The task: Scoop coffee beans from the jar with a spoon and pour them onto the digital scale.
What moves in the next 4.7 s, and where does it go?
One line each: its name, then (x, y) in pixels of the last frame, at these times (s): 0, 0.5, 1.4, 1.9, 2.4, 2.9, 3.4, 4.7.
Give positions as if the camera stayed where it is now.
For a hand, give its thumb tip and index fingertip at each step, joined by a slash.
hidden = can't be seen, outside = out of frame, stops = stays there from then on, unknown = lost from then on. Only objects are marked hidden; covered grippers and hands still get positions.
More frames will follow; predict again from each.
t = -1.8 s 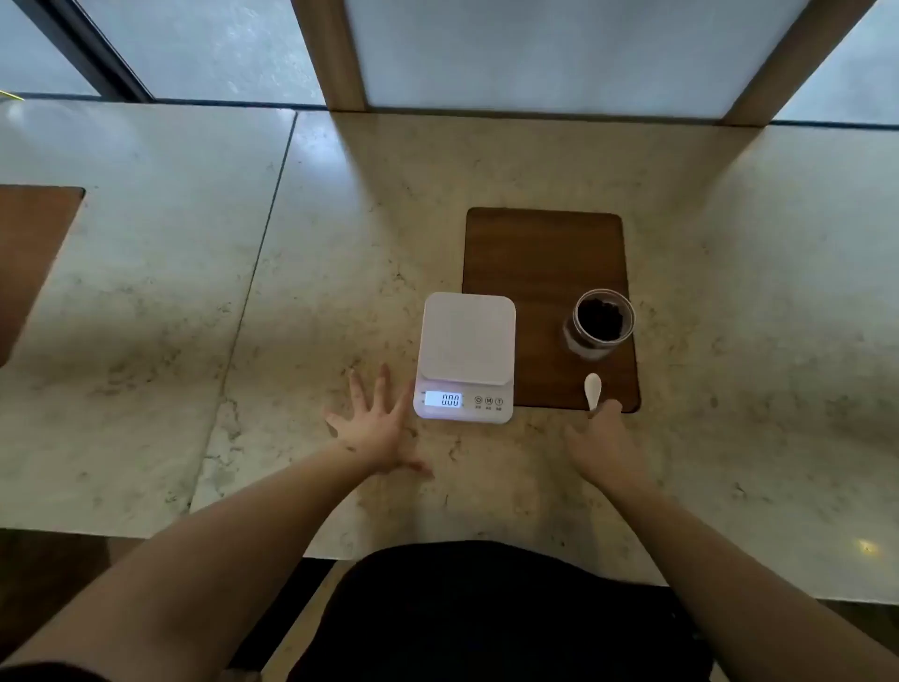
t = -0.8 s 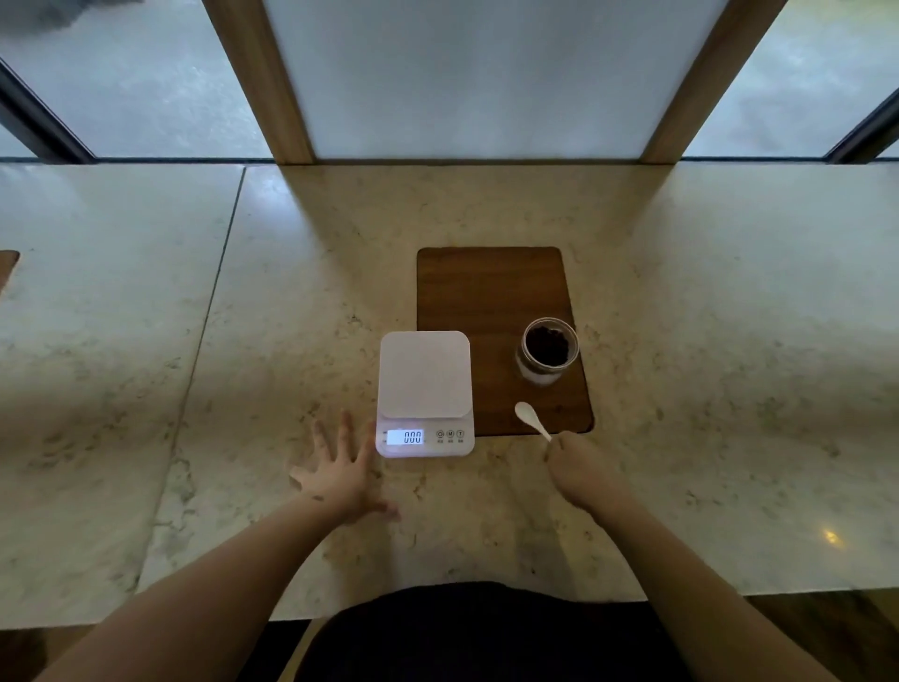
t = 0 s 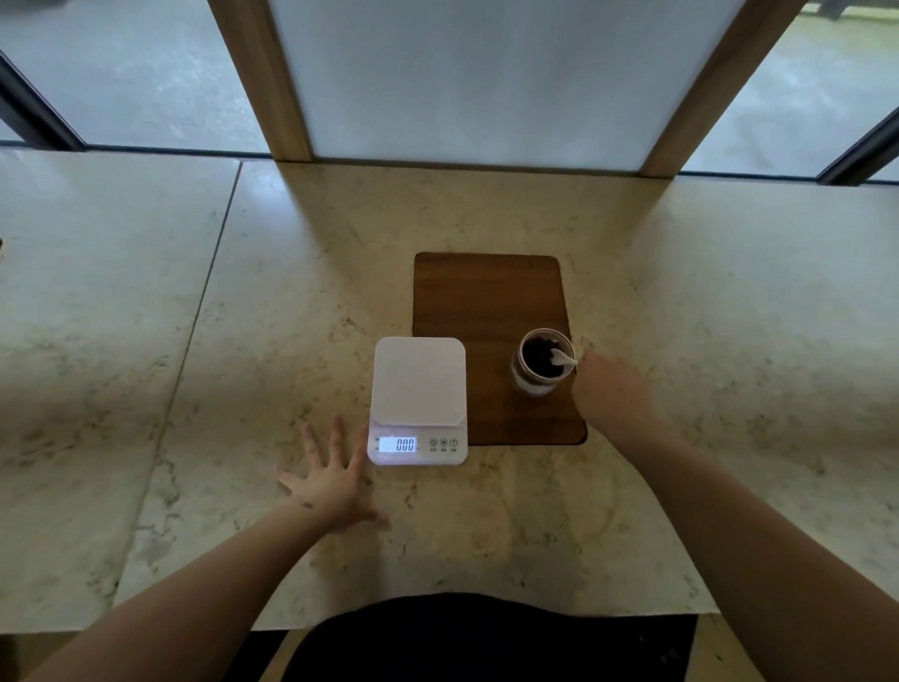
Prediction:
white plastic spoon: (565, 359) (558, 366) (556, 366) (556, 364) (557, 365) (553, 371) (551, 371) (440, 385)
spoonful of coffee beans: hidden hidden hidden hidden hidden hidden (537, 358) (424, 373)
right hand: (594, 376)/(589, 387) (584, 374)/(581, 390) (581, 382)/(566, 391) (585, 380)/(572, 394) (591, 379)/(585, 391) (582, 385)/(567, 396) (582, 389)/(564, 400) (469, 401)/(452, 415)

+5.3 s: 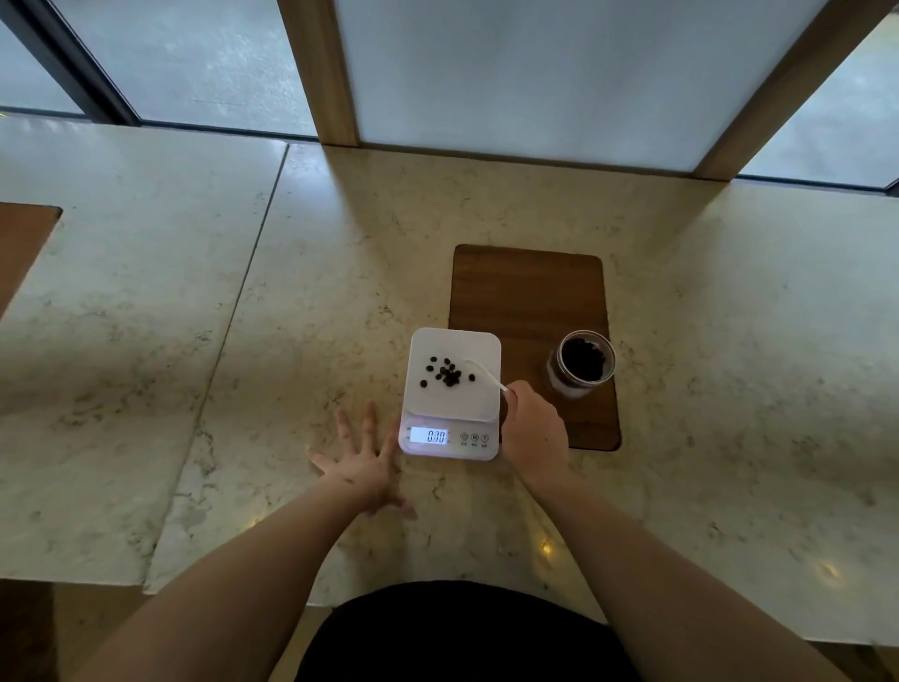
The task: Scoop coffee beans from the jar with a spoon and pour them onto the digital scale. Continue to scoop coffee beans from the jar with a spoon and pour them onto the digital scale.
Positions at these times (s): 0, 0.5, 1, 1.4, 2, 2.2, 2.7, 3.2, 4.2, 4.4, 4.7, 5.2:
white plastic spoon: (486, 375) (531, 421) (563, 403) (580, 390) (606, 361) (604, 354) (611, 350) (603, 367) stops
right hand: (509, 398)/(507, 412) (554, 455)/(539, 466) (584, 438)/(567, 448) (605, 424)/(588, 432) (633, 381)/(635, 399) (638, 369)/(639, 386) (650, 367)/(645, 370) (636, 368)/(631, 373) (623, 377)/(631, 387) (622, 378)/(626, 389) (621, 380)/(626, 389) (625, 385)/(623, 393)

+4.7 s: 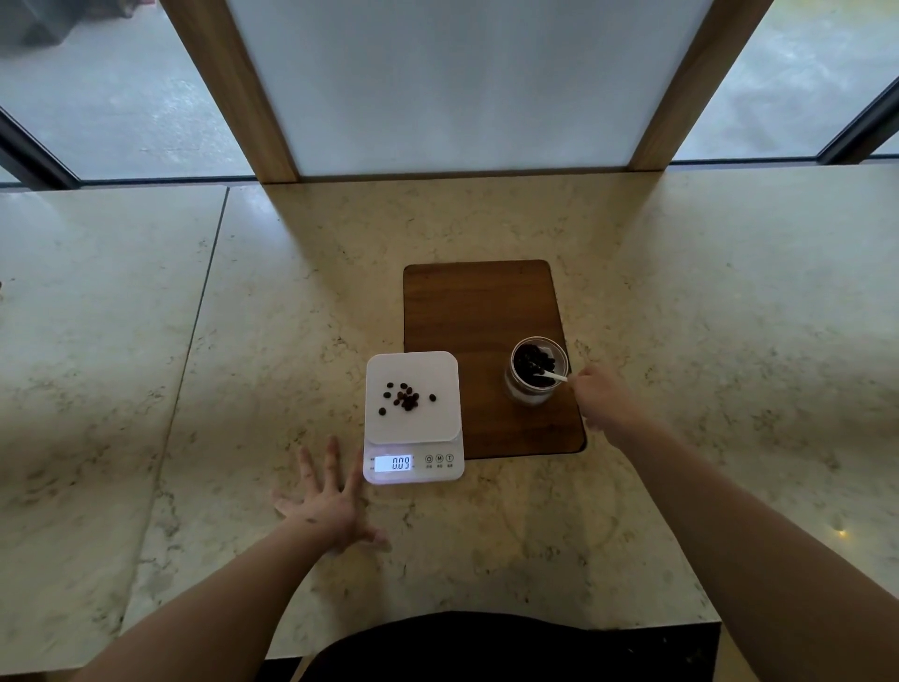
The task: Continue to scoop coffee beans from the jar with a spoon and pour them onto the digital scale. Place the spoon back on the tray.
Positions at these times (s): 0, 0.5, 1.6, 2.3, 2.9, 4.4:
white plastic spoon: (551, 374) (552, 375) (555, 372) (550, 379) (550, 378) (449, 380)
spoonful of coffee beans: hidden hidden hidden hidden (530, 366) (432, 372)
right hand: (575, 381)/(580, 390) (580, 385)/(577, 394) (585, 380)/(578, 390) (584, 388)/(574, 401) (582, 390)/(574, 403) (479, 387)/(467, 402)

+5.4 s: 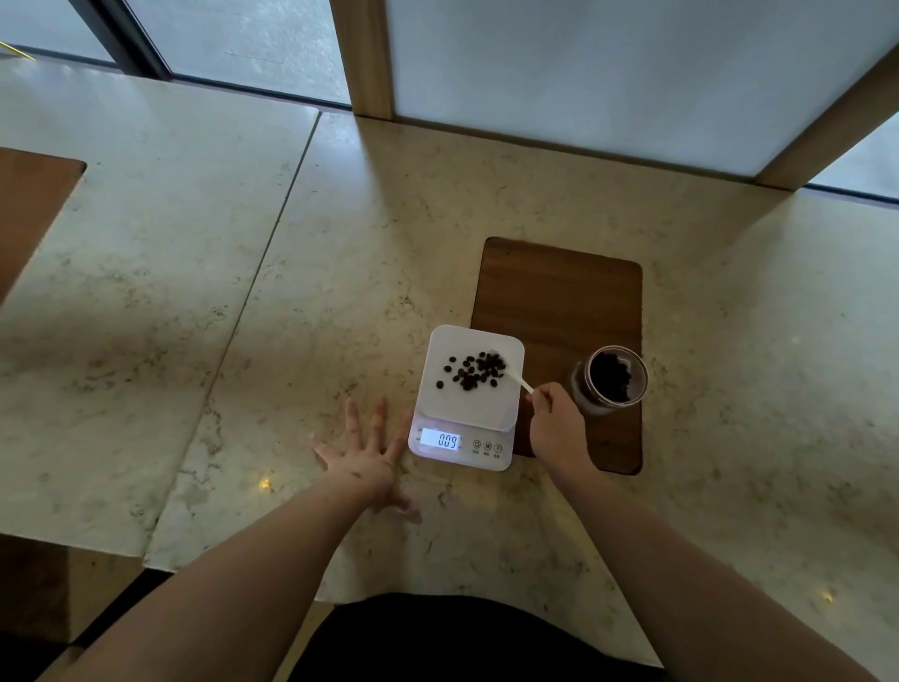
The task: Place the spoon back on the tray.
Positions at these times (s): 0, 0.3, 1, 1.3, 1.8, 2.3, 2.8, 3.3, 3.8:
white plastic spoon: (513, 374) (509, 382) (595, 440) (604, 458) (606, 462) (603, 459) stops
right hand: (540, 392)/(527, 401) (528, 399)/(526, 410) (606, 485)/(594, 491) (609, 501)/(597, 508) (608, 500)/(597, 508) (607, 494)/(596, 501) (598, 500)/(597, 514) (592, 508)/(592, 510) (580, 494)/(592, 499)

